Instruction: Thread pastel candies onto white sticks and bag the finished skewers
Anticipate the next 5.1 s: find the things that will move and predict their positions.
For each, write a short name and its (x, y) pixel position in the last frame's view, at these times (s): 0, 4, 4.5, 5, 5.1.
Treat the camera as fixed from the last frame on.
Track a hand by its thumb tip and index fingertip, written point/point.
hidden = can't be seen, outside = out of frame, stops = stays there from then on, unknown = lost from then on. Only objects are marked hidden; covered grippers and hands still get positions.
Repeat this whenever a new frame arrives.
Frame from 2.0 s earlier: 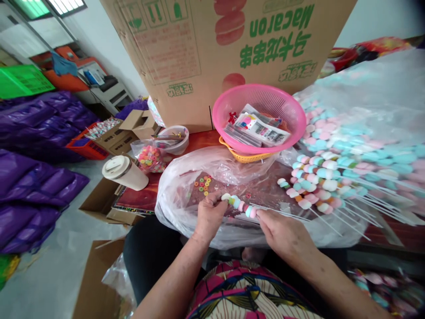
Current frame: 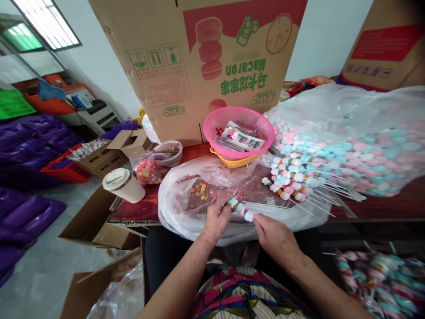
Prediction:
left hand: (230, 206)/(235, 197) (196, 202)/(200, 202) (199, 199)/(202, 198) (211, 200)/(213, 196) (212, 202)/(213, 197)

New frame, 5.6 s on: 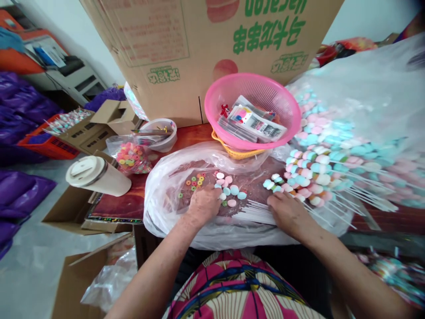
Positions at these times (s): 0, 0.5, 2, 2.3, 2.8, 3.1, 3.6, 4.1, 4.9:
pastel candy skewer: hidden (239, 193) (228, 211) (228, 215) (237, 204) (224, 208) (220, 208) (223, 208) (217, 208)
pink round candy: hidden (212, 197) (218, 204) (219, 210) hidden hidden hidden hidden hidden
left hand: (220, 199)/(220, 198) (214, 197)/(213, 194) (219, 211)/(224, 202) (218, 216)/(223, 206) (195, 195)/(199, 192) (202, 199)/(204, 200) (206, 204)/(207, 201) (197, 203)/(200, 200) (206, 200)/(206, 199)
right hand: (275, 206)/(272, 210) (231, 196)/(229, 198) (239, 221)/(231, 219) (241, 226)/(231, 224) (241, 209)/(239, 214) (235, 217)/(234, 223) (232, 219)/(231, 225) (231, 216)/(232, 227) (227, 217)/(228, 228)

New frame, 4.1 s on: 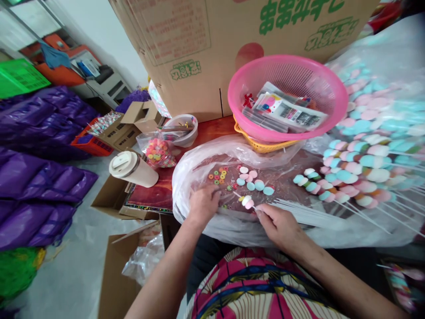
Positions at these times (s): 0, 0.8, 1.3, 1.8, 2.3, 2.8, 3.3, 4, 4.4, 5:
pastel candy skewer: (248, 203) (243, 202) (265, 198) (278, 186) (261, 180) (259, 202) (258, 206) (245, 210) (240, 210) (251, 205)
blue round candy: hidden hidden hidden (239, 185) (249, 188) (232, 187) (231, 188) (231, 194) (224, 198) hidden
left hand: (220, 196)/(223, 194) (231, 193)/(231, 192) (255, 182)/(261, 186) (248, 190)/(244, 183) (248, 196)/(249, 183) (240, 190)/(234, 183) (235, 193)/(233, 184) (230, 195)/(230, 190) (220, 185)/(231, 194) (235, 190)/(238, 187)
right hand: (258, 211)/(259, 222) (253, 212)/(255, 223) (271, 205)/(269, 213) (277, 194)/(277, 199) (256, 188)/(258, 193) (266, 211)/(269, 224) (270, 217)/(269, 225) (253, 219)/(249, 220) (249, 220)/(248, 224) (257, 211)/(254, 216)

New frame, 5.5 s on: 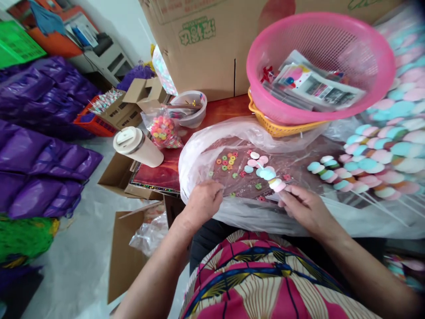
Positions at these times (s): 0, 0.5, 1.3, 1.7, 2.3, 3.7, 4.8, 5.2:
pastel candy skewer: (272, 180) (271, 193) (255, 202) (263, 193) (259, 199) (251, 196) (278, 190) (266, 192)
left hand: (219, 193)/(223, 197) (239, 198)/(242, 196) (238, 189)/(237, 190) (225, 183)/(228, 181) (227, 189)/(231, 189) (235, 184)/(238, 177) (246, 188)/(250, 185) (230, 171)/(231, 170)
right hand: (279, 191)/(282, 204) (279, 206)/(282, 219) (271, 214)/(267, 219) (272, 208)/(274, 220) (271, 210)/(268, 217) (262, 208)/(257, 209) (289, 203)/(292, 215) (276, 202)/(278, 213)

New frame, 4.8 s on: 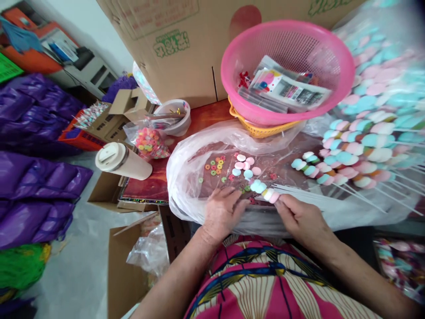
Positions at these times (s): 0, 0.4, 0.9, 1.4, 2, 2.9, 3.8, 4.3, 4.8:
pastel candy skewer: (265, 191) (253, 195) (248, 193) (247, 193) (248, 192) (267, 189) (250, 192) (258, 184) (259, 188)
blue round candy: (248, 175) (248, 175) (248, 175) (248, 175) (248, 175) (241, 173) (237, 182) hidden hidden
left hand: (234, 192)/(238, 189) (218, 177)/(219, 175) (229, 186)/(231, 181) (231, 183)/(234, 180) (228, 167)/(239, 178) (241, 177)/(243, 171) (234, 187)/(238, 179) (235, 168)/(234, 167) (237, 177)/(238, 173)
right hand: (275, 203)/(280, 215) (263, 204)/(266, 214) (262, 206)/(261, 213) (258, 204)/(259, 214) (259, 203)/(252, 206) (277, 201)/(279, 213) (266, 208)/(260, 208) (275, 199)/(273, 207) (275, 201)/(273, 210)

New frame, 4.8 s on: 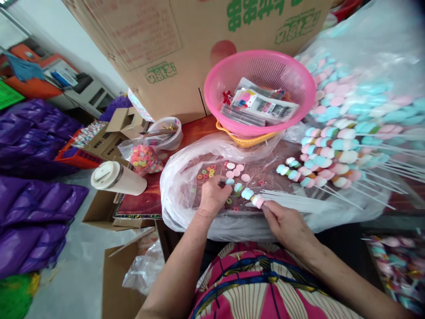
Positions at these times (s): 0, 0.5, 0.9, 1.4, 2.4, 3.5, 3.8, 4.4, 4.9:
pastel candy skewer: (249, 195) (246, 196) (245, 197) (235, 194) hidden hidden hidden hidden hidden
white stick: hidden hidden hidden hidden hidden (238, 180) (243, 183) (259, 176) (258, 229)
pink round candy: hidden hidden hidden hidden hidden (230, 183) (232, 185) (223, 189) (226, 188)
left hand: (229, 186)/(229, 182) (229, 188)/(234, 180) (235, 190)/(238, 182) (221, 170)/(230, 174) (228, 181)/(229, 179) (233, 188)/(236, 180) (236, 192)/(238, 181) (226, 190)/(226, 189) (224, 189)/(226, 185)
right hand: (263, 207)/(263, 216) (261, 210)/(261, 218) (256, 211)/(252, 213) (253, 207)/(256, 219) (280, 194)/(280, 199) (231, 183)/(236, 183) (231, 184)/(235, 185) (255, 163)/(261, 161) (240, 220)/(225, 214)

